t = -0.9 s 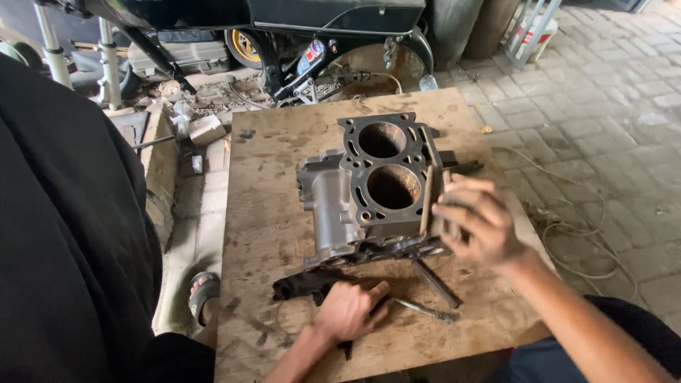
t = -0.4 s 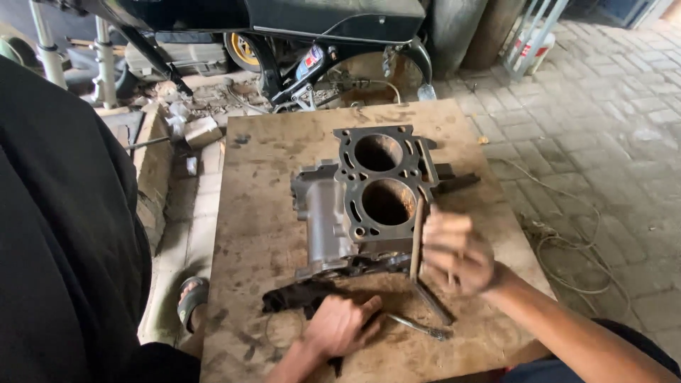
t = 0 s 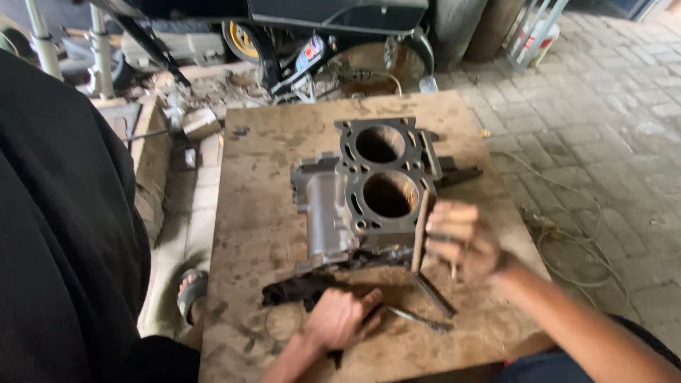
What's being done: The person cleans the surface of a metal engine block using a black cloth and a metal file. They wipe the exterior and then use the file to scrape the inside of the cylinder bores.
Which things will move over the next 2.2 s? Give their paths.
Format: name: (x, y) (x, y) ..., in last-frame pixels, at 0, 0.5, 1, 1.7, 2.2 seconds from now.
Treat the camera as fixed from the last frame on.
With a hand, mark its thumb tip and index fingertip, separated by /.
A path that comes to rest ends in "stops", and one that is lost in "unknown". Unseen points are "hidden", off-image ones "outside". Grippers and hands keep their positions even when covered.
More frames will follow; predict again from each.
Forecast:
curled brown sandpaper sheet: (430, 234) (458, 195) (436, 210) (442, 215) (444, 213)
left hand: (381, 312)/(375, 298) (378, 309)/(349, 324) (377, 311)/(349, 325) (378, 311)/(374, 291) (377, 310)/(345, 327)
right hand: (447, 240)/(431, 225) (471, 205)/(455, 209) (427, 233)/(427, 210) (440, 240)/(437, 214) (447, 232)/(444, 211)

